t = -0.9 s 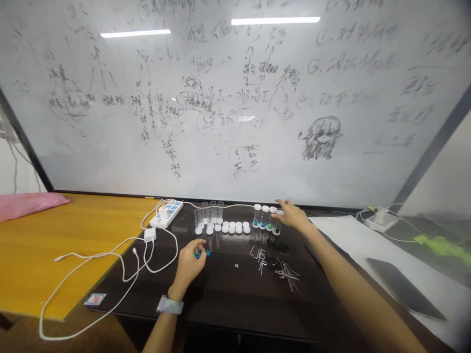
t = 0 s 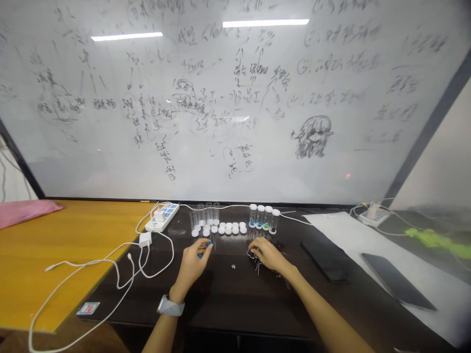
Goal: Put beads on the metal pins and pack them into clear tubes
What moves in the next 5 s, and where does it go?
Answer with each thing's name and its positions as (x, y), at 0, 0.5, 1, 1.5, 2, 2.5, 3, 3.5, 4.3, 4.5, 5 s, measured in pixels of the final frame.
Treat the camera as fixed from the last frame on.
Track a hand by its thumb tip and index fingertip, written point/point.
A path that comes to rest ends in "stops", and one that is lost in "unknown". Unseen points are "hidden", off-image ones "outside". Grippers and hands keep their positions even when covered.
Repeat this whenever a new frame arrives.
shiny blue bead: (210, 245) (219, 249) (220, 251) (223, 252) (227, 257) (229, 258) (230, 258) (229, 257) (226, 255) stops
straight metal pin: hidden hidden hidden (267, 239) (230, 250) (232, 251) (231, 250) (228, 249) (223, 245) stops
left hand: (211, 246)/(211, 244) (217, 244)/(218, 244) (223, 253)/(223, 246) (226, 254)/(225, 247) (231, 260)/(231, 254) (233, 263)/(232, 255) (234, 264)/(234, 254) (231, 260)/(230, 253) (228, 256)/(226, 251) stops
right hand: (253, 248)/(250, 250) (280, 259)/(278, 263) (275, 260)/(281, 260) (264, 241)/(268, 249) (232, 242)/(230, 240) (235, 241)/(233, 240) (232, 244)/(230, 242) (232, 245)/(228, 240) (240, 268)/(236, 270) (240, 269)/(237, 270) (232, 252)/(232, 256)

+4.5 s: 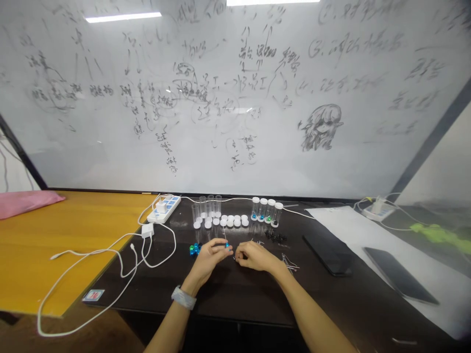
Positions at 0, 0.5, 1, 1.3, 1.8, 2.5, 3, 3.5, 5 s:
right hand: (241, 260)/(238, 262) (234, 244)/(234, 248) (230, 243)/(231, 247) (231, 245)/(232, 249) (231, 246)/(231, 250) (231, 246)/(229, 251) (231, 245)/(227, 247) (231, 245)/(229, 250) (234, 239)/(232, 237)

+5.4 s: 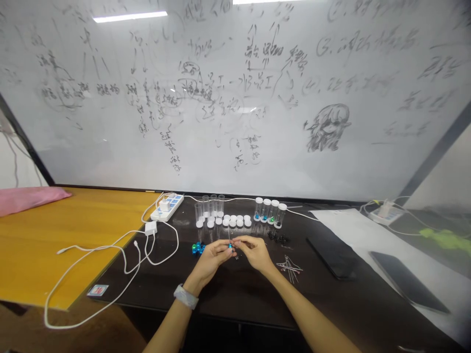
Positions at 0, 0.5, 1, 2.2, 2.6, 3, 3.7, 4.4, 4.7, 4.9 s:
right hand: (236, 242)/(233, 241) (234, 246)/(234, 248) (236, 247)/(231, 246) (235, 248)/(231, 247) (234, 247)/(236, 252) (234, 246)/(234, 247) (235, 241)/(236, 256) (237, 240)/(241, 255) (236, 240)/(239, 257) (237, 240)/(237, 254)

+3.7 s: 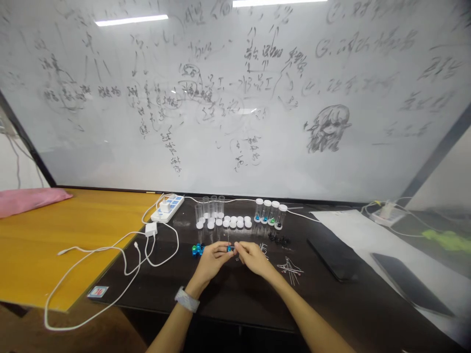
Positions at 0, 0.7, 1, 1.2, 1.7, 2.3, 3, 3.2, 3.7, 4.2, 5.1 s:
straight metal pin: (228, 238) (226, 237) (225, 237) (223, 236) (225, 236) hidden hidden hidden (221, 235) (219, 235) (218, 239)
left hand: (235, 253)/(232, 245) (233, 252)/(230, 244) (233, 252)/(230, 245) (232, 250)/(228, 243) (232, 250)/(230, 242) (233, 251)/(228, 243) (231, 253)/(228, 244) (230, 251)/(227, 244) (230, 249)/(227, 241) stops
right hand: (235, 242)/(237, 258) (237, 241)/(242, 257) (236, 241)/(239, 258) (237, 242)/(237, 255) (237, 242)/(237, 255) (236, 244)/(238, 258) (234, 246)/(237, 265) (233, 245)/(235, 263) (246, 242)/(247, 248) (248, 247)/(249, 249) (239, 243)/(241, 245)

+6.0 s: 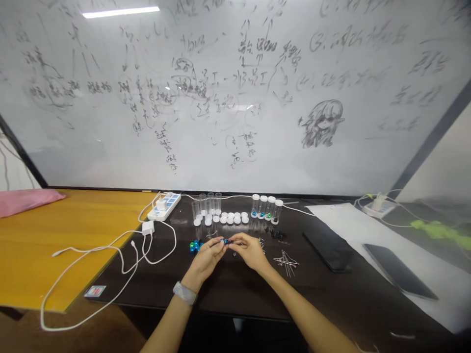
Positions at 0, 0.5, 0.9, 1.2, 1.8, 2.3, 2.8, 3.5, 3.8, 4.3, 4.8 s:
right hand: (229, 245)/(230, 239) (230, 244)/(231, 240) (231, 242)/(229, 240) (231, 241)/(228, 242) (233, 239)/(235, 259) (236, 237)/(234, 249) (235, 239)/(235, 252) (235, 244)/(233, 244) stops

